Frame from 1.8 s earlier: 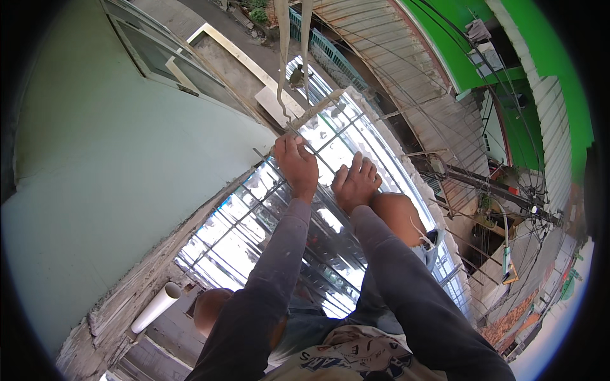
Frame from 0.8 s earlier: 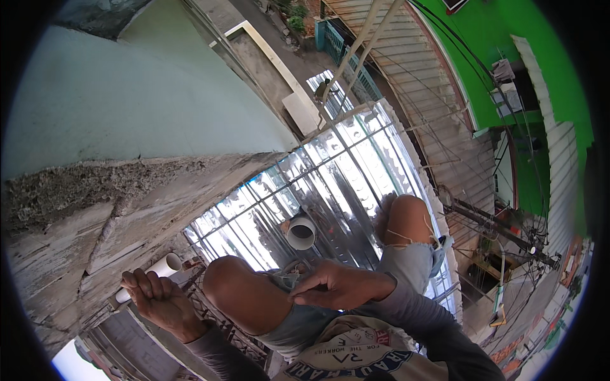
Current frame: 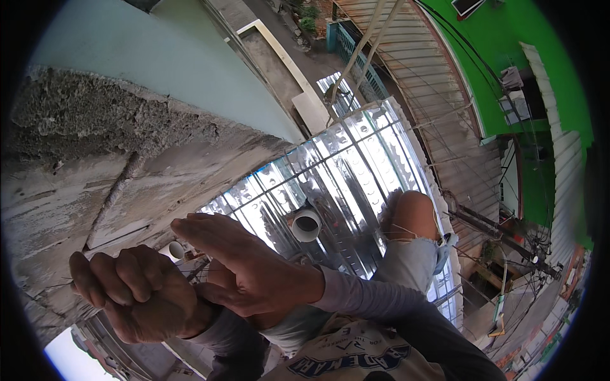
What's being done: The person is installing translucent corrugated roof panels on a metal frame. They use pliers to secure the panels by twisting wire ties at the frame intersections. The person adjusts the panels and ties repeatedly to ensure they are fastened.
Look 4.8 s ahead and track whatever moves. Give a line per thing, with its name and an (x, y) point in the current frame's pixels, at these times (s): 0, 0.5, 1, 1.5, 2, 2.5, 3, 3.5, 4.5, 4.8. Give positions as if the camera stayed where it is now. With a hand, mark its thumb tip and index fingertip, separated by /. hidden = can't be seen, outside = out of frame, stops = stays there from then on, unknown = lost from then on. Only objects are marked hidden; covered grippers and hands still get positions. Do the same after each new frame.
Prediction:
thin metal tie wire: hidden (215, 274) (255, 255) (299, 234) (340, 211) (309, 235) (281, 276) (264, 283) (270, 289) (289, 291)
left hand: (101, 291)/(99, 300) (94, 285)/(95, 288) (111, 292)/(110, 285) (150, 276)/(154, 283) (304, 191)/(327, 202) (273, 194)/(290, 203) (168, 244)/(163, 248) (146, 261)/(143, 266) (176, 270)/(184, 270) (188, 309)/(212, 260)
right hand: (206, 291)/(186, 232) (347, 265)/(337, 260) (421, 202)/(418, 193) (481, 176)/(481, 171) (349, 220)/(344, 215) (324, 244)/(320, 246) (353, 286)/(351, 284) (349, 290)/(343, 294) (352, 297)/(347, 305) (330, 292)/(327, 300)

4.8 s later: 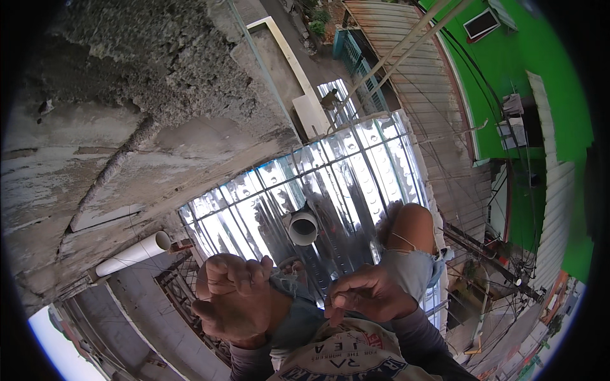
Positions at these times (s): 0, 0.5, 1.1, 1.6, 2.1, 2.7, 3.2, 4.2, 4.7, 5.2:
thin metal tie wire: (297, 295) (303, 298) (300, 303) (257, 306) (267, 307) (273, 304) (279, 302) (293, 271) (308, 254) (297, 260)
left hand: (181, 308)/(215, 256) (229, 288)/(264, 306) (225, 282)/(251, 310) (230, 292)/(262, 314) (214, 291)/(242, 314) (203, 278)/(236, 299) (170, 273)/(197, 280) (238, 243)/(269, 248) (268, 232)/(280, 231) (276, 241)/(288, 238)
right hand: (337, 299)/(332, 307) (315, 305)/(318, 312) (322, 317)/(322, 314) (303, 314)/(297, 297) (324, 307)/(322, 297) (333, 310)/(327, 308) (357, 310)/(347, 307) (312, 276)/(304, 272) (319, 265)/(316, 258) (313, 271)/(303, 262)

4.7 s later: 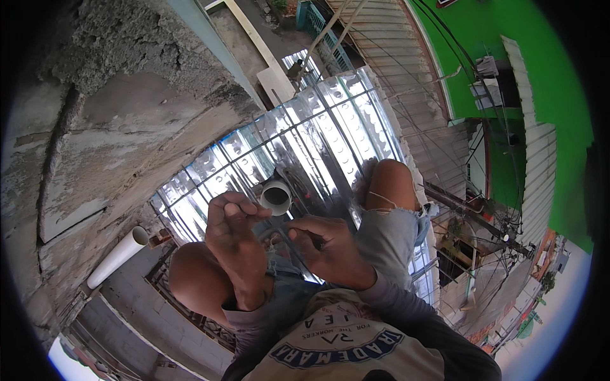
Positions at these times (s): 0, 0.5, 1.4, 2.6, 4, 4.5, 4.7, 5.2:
thin metal tie wire: (278, 221) (265, 229) hidden (330, 111) (314, 121) (317, 118) (318, 118) (327, 116)
left hand: (230, 202)/(244, 199) (239, 210)/(252, 205) (315, 124)/(308, 111) (329, 93)/(321, 92) (313, 126)/(303, 124) (315, 122)/(305, 120) (311, 123)/(307, 121) (318, 114)/(310, 121)
right hand: (293, 232)/(288, 225) (286, 240)/(273, 231) (352, 133)/(354, 136) (338, 116)/(335, 117) (320, 121)/(330, 124) (321, 118)/(330, 122) stops

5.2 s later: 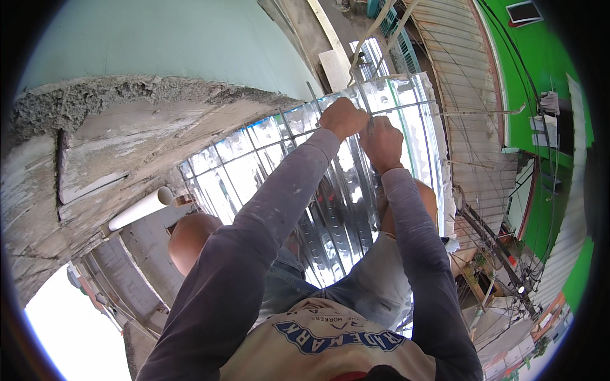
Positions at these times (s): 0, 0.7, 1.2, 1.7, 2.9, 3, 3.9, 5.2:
thin metal tie wire: (368, 120) (366, 113) (374, 121) (358, 106) (332, 87) (340, 90) hidden (390, 117)
steel pliers with red-trimmed handles: (326, 198) hidden hidden hidden (322, 199) (328, 187) (330, 161) (388, 112)
left hand: (359, 115)/(350, 120) (362, 113)/(361, 113) (363, 123)/(366, 114) (366, 127)/(359, 106) (323, 92)/(326, 85) (331, 99)/(334, 89) (322, 132)/(346, 135) (404, 131)/(402, 117)
right hand: (365, 122)/(372, 127) (364, 124)/(370, 126) (380, 131)/(377, 135) (364, 102)/(372, 106) (333, 208)/(333, 205) (335, 199)/(337, 194) (347, 164)/(361, 156) (428, 113)/(429, 106)

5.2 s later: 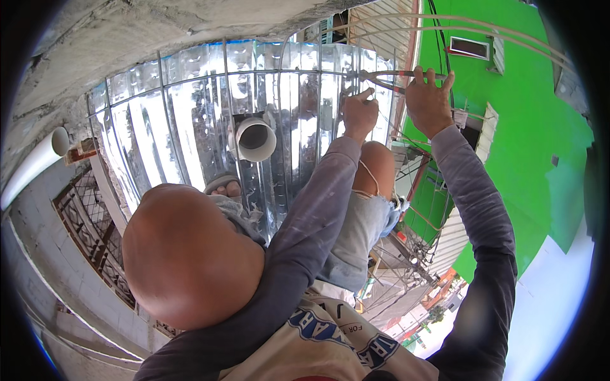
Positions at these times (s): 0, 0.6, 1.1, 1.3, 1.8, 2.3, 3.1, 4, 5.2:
thin metal tie wire: (363, 86) (364, 91) (367, 97) (369, 98) hidden hidden hidden hidden hidden
steel pliers with red-trimmed handles: (393, 81) (388, 83) (390, 86) (390, 98) (397, 95) (393, 90) (393, 86) (396, 94) (392, 101)
left hand: (375, 102)/(372, 90) (372, 105)/(373, 99) (370, 105)/(373, 103) (374, 108)/(378, 105) (390, 70)/(396, 76) (385, 68)/(396, 78) (384, 66)/(391, 77) (384, 69)/(394, 83) (380, 78)/(386, 87)
right hand: (416, 95)/(416, 90) (403, 96)/(406, 92) (400, 91)/(411, 91) (396, 104)/(409, 115) (400, 118)/(405, 118) (415, 124)/(420, 122) (419, 101)/(421, 101) (420, 115)/(422, 106) (397, 134)/(401, 135)

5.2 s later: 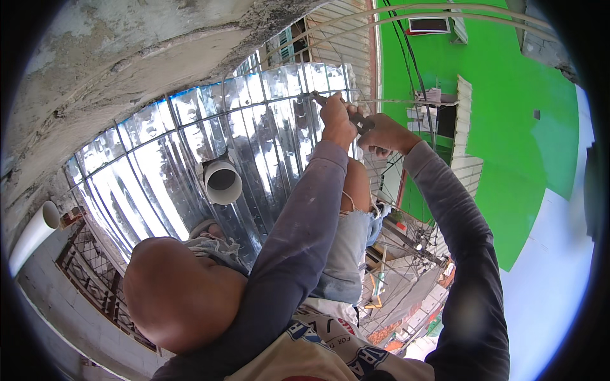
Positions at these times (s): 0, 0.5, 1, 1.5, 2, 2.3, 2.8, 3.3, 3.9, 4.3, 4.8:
thin metal tie wire: hidden hidden (338, 123) (297, 126) (351, 89) (364, 119) (335, 123) (334, 84) (346, 96) (336, 101) (333, 93)
steel pliers with red-trimmed handles: (348, 113) (352, 142) (334, 168) (317, 170) (289, 200) hidden hidden hidden (276, 187) stops
left hand: (335, 90)/(342, 98) (340, 110)/(354, 116) (324, 130)/(332, 131) (293, 125)/(295, 123) (330, 90)/(336, 99) (354, 119)/(360, 122) (334, 104)/(336, 108) (334, 81)/(332, 78) (354, 97)/(351, 92) (333, 112)/(335, 110) (330, 81)/(323, 88)
right hand: (361, 144)/(366, 143) (357, 157)/(339, 164) (338, 198)/(324, 177) (306, 196)/(300, 181) (280, 208)/(283, 190) (285, 205)/(287, 191) (342, 138)/(333, 132) (349, 121)/(347, 117) (337, 103)/(332, 95) (341, 98)/(338, 109) (334, 97)/(335, 103)

